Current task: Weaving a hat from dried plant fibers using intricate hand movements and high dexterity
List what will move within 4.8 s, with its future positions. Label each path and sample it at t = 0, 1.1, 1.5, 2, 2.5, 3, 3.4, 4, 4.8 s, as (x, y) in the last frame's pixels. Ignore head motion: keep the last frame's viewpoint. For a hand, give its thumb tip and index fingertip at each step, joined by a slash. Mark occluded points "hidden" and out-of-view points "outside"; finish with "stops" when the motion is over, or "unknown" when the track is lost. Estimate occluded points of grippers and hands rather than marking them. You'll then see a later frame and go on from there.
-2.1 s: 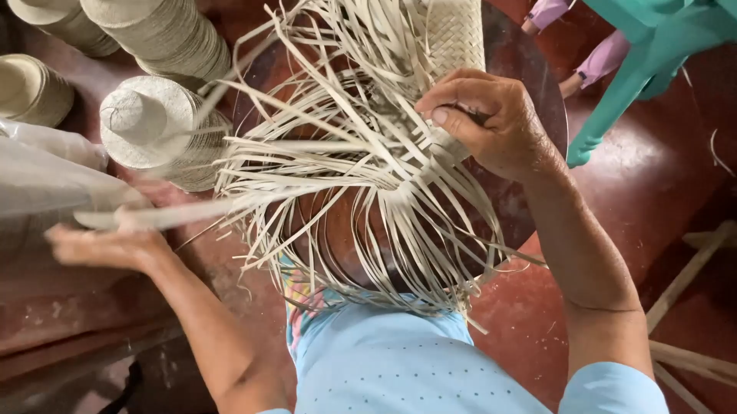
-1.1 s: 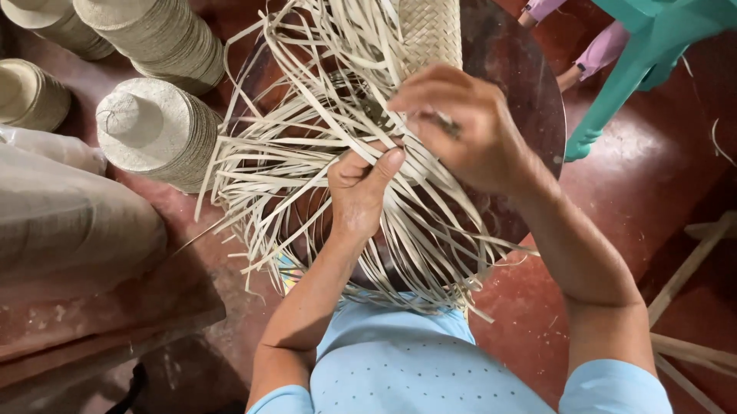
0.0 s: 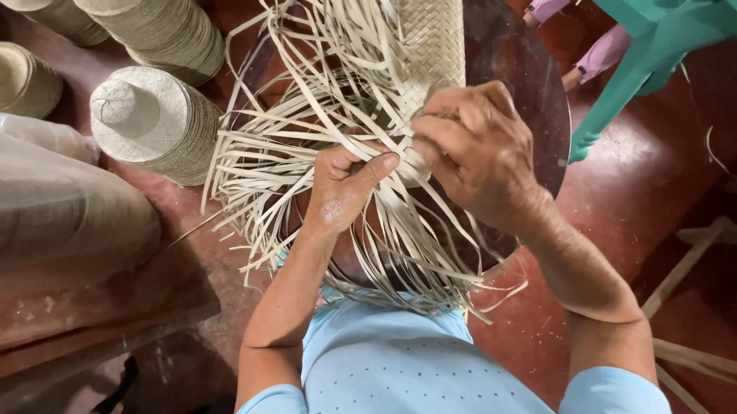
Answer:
left hand: (396, 160)/(395, 153) (390, 165)/(398, 165) (387, 165)/(391, 164) (382, 158)/(393, 152) (391, 163)/(397, 163) (389, 155)/(393, 151) (395, 155)/(394, 145) (389, 148)/(380, 164) (381, 147)/(373, 168)
right hand: (414, 138)/(418, 123) (390, 161)/(394, 157) (382, 138)/(386, 152) (366, 136)/(403, 148) (391, 177)/(409, 191) (419, 180)/(428, 186) (407, 181)/(409, 179) (381, 147)/(342, 136) (378, 106)/(389, 114)

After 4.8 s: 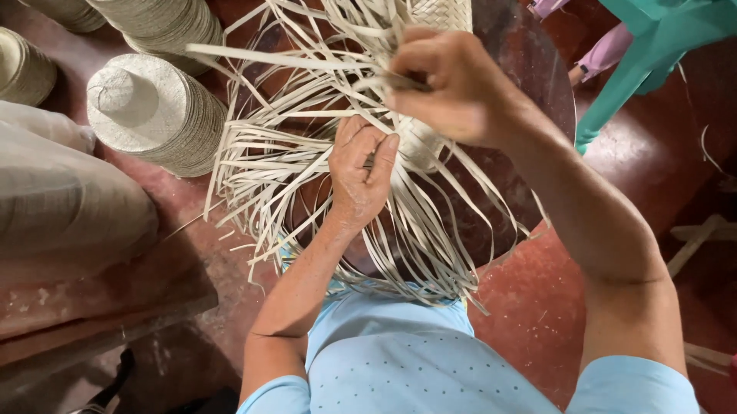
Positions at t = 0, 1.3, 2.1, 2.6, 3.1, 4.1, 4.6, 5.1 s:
left hand: (394, 136)/(385, 158) (407, 138)/(408, 145) (411, 141)/(406, 159) (402, 131)/(399, 149) (402, 133)/(401, 117) (395, 136)/(402, 134) (427, 124)/(425, 133) (390, 111)/(406, 115)
right hand: (392, 95)/(402, 103) (428, 158)/(439, 154) (432, 129)/(440, 151) (405, 109)/(435, 118) (407, 94)/(413, 109) (430, 155)/(448, 155) (457, 158)/(479, 160) (451, 150)/(462, 157)

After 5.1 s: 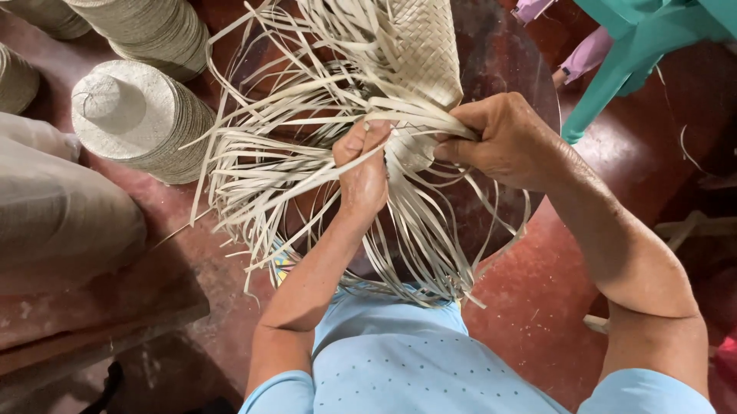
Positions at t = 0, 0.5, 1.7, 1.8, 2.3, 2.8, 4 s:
partly woven straw hat with loose fibers: (395, 107) (395, 110) (411, 103) (411, 104) (407, 102) (396, 102) (382, 103)
left hand: (379, 114)/(395, 118) (416, 142)/(410, 121) (389, 118)/(401, 151) (410, 123)/(392, 130) (395, 129)/(407, 111) (234, 74)/(233, 75) (394, 131)/(373, 139)
right hand: (439, 151)/(450, 158) (420, 128)/(423, 149) (400, 194)/(391, 188) (428, 159)/(432, 169) (420, 194)/(432, 171) (420, 182)/(427, 183) (408, 124)/(405, 130)

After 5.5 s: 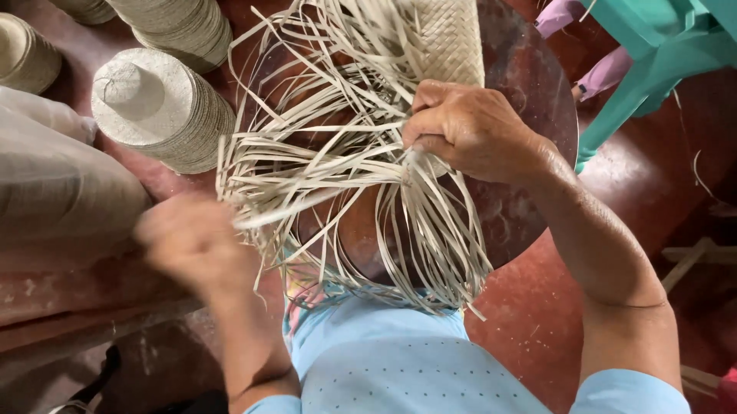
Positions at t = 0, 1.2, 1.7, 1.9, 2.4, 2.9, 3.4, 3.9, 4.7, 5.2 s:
partly woven straw hat with loose fibers: (409, 112) (392, 113) (390, 114) (389, 115) (391, 114) (392, 115) (391, 115) (400, 112) stops
left hand: (250, 190)/(232, 221) (374, 146)/(377, 153) (376, 150)/(378, 147) (381, 154)/(381, 153) (393, 149)/(396, 152) (389, 143)/(383, 147) (387, 144)/(383, 153) (392, 137)/(397, 138) (406, 139)/(402, 129) (406, 145)/(406, 149)
right hand: (409, 141)/(414, 147) (405, 154)/(410, 163) (406, 157)/(412, 170) (409, 157)/(415, 164) (381, 142)/(388, 143) (385, 112)/(402, 131) (381, 129)/(392, 145) (399, 229)/(416, 230) (417, 157)/(412, 164) (406, 141)/(387, 153)

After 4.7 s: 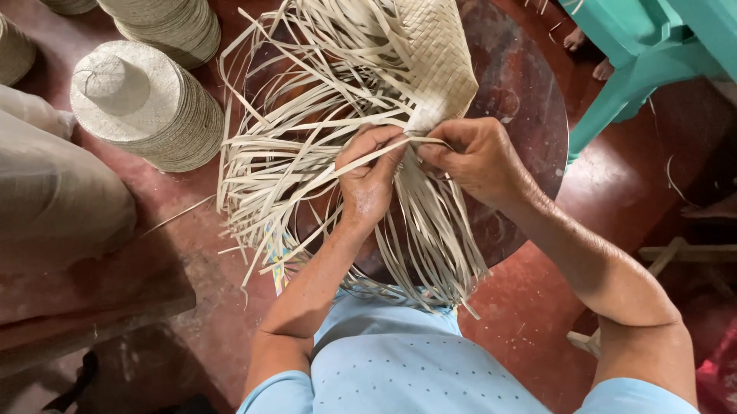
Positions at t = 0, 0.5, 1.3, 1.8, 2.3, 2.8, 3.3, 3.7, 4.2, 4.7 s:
partly woven straw hat with loose fibers: (408, 105) (404, 106) (395, 108) (403, 105) (401, 103) (401, 104) (393, 108) (393, 109) (396, 107) (398, 105)
left hand: (408, 136)/(405, 126) (407, 143)/(407, 147) (394, 136)/(386, 157) (402, 127)/(404, 138) (406, 135)/(406, 132) (404, 130)/(410, 136) (406, 141)/(403, 133) (393, 133)/(395, 151) (391, 138)/(398, 132) (406, 130)/(408, 127)
right hand: (419, 154)/(414, 160) (411, 137)/(392, 149) (386, 104)/(391, 109) (410, 161)/(421, 157) (443, 158)/(450, 160) (435, 166)/(432, 173) (384, 133)/(366, 133) (400, 112)/(411, 112) (403, 148)/(420, 156) (438, 161)/(465, 166)

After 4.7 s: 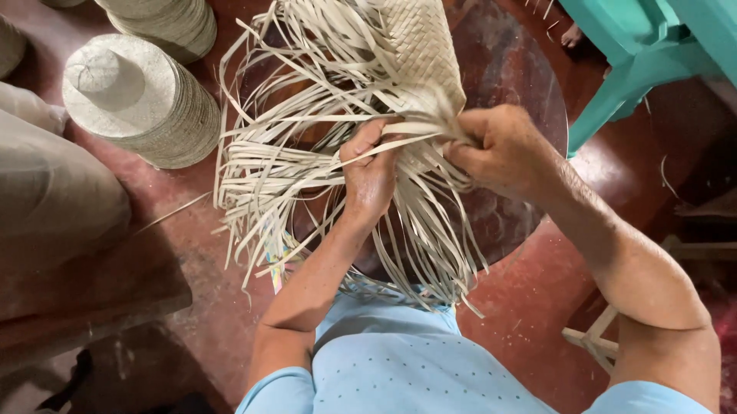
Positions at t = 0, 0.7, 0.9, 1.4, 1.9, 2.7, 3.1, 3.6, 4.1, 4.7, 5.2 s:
left hand: (407, 127)/(409, 125) (418, 132)/(419, 134) (414, 131)/(418, 135) (411, 136)/(415, 136) (395, 127)/(399, 125) (390, 122)/(395, 115) (400, 129)/(389, 138) (414, 128)/(404, 127) (392, 127)/(390, 129) (276, 136)/(290, 143) (395, 145)/(390, 156)
right hand: (440, 159)/(467, 164) (441, 140)/(449, 155) (433, 163)/(444, 170) (421, 130)/(437, 153) (388, 103)/(415, 117) (431, 157)/(458, 159) (493, 249)/(499, 229) (491, 181)/(503, 159) (449, 200)/(455, 188) (457, 186)/(451, 197) (543, 157)/(546, 146)

